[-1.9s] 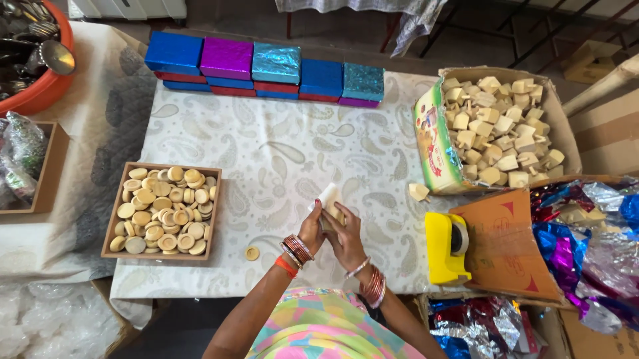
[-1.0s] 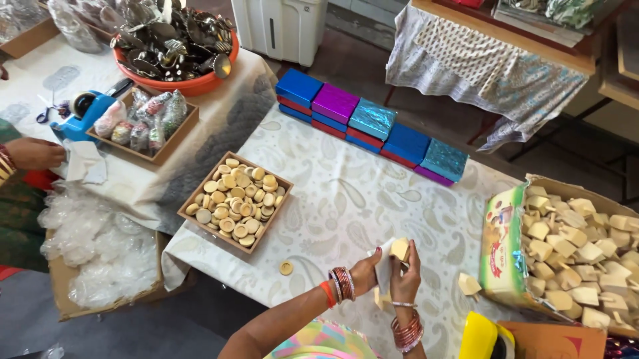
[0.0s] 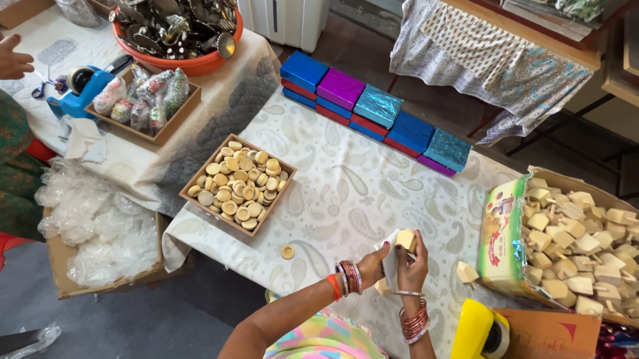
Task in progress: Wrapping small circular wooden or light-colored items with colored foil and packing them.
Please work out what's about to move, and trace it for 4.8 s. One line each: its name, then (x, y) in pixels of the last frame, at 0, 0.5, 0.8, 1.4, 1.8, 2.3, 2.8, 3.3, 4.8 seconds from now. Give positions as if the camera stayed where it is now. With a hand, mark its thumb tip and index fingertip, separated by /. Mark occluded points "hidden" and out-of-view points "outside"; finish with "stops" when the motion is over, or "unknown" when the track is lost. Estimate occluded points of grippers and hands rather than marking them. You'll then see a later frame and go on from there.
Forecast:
wooden spinning top: (405, 240) (404, 240) (381, 250) (379, 247) (405, 239) (386, 235) (389, 240) (398, 243) (413, 263)
wooden spinning top: (381, 285) (381, 285) (381, 285) (381, 285) (381, 285) (381, 285) (381, 285) (381, 285) (376, 242)
white sandpaper piece: (390, 253) (388, 251) (382, 231) (377, 230) (373, 246) (373, 245) (375, 248) (380, 254) (367, 235)
left hand: (387, 243)/(402, 249) (385, 242)/(400, 251) (376, 230)/(389, 237) (368, 229)/(385, 233) (364, 232)/(384, 236) (369, 233)/(386, 236) (370, 236)/(387, 240) (373, 241)/(392, 246) (363, 232)/(384, 241)
right hand: (400, 246)/(418, 230) (400, 244)/(416, 231) (379, 259)/(394, 240) (375, 254)/(389, 235) (399, 247)/(414, 231) (385, 244)/(396, 225) (386, 249)/(399, 231) (392, 249)/(407, 234) (373, 248)/(388, 235)

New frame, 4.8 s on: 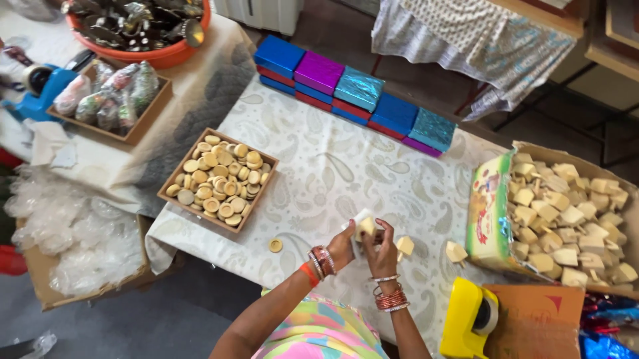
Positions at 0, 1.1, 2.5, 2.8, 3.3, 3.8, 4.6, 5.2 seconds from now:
wooden spinning top: (366, 227) (394, 223) (402, 225) (396, 228) (396, 227) (401, 228) (378, 244) (382, 241)
white sandpaper piece: (357, 221) (382, 232) (384, 240) (377, 236) (382, 237) (388, 236) (372, 223) (374, 228)
left hand: (353, 219)/(375, 226) (375, 221)/(391, 223) (377, 227)/(399, 233) (372, 229)/(392, 236) (376, 224)/(397, 228) (381, 228)/(398, 229) (365, 224)/(383, 231) (362, 227)/(382, 233)
right hand: (364, 234)/(379, 219) (393, 232)/(406, 215) (399, 233)/(414, 216) (391, 237)/(406, 222) (391, 232)/(405, 217) (398, 233)/(410, 220) (374, 250)/(388, 233) (370, 259)/(375, 240)

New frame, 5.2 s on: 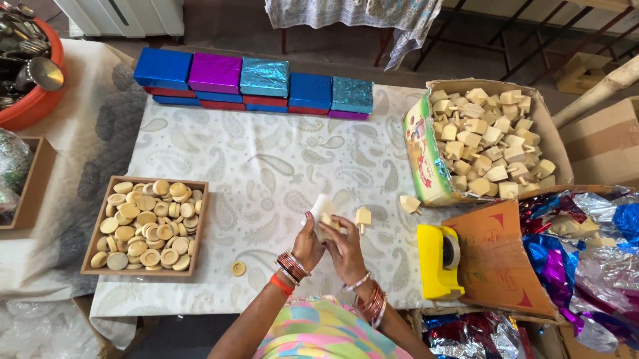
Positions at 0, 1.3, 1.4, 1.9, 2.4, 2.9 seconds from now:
wooden spinning top: (329, 221) (342, 207) (341, 209) (342, 208) (355, 205) (325, 220)
white sandpaper piece: (321, 209) (330, 221) (328, 221) (329, 219) (334, 221) (319, 220)
right hand: (324, 242)/(322, 223) (343, 216)/(350, 197) (344, 219)/(349, 199) (344, 219)/(350, 199) (355, 213)/(362, 195) (329, 230)/(333, 206)

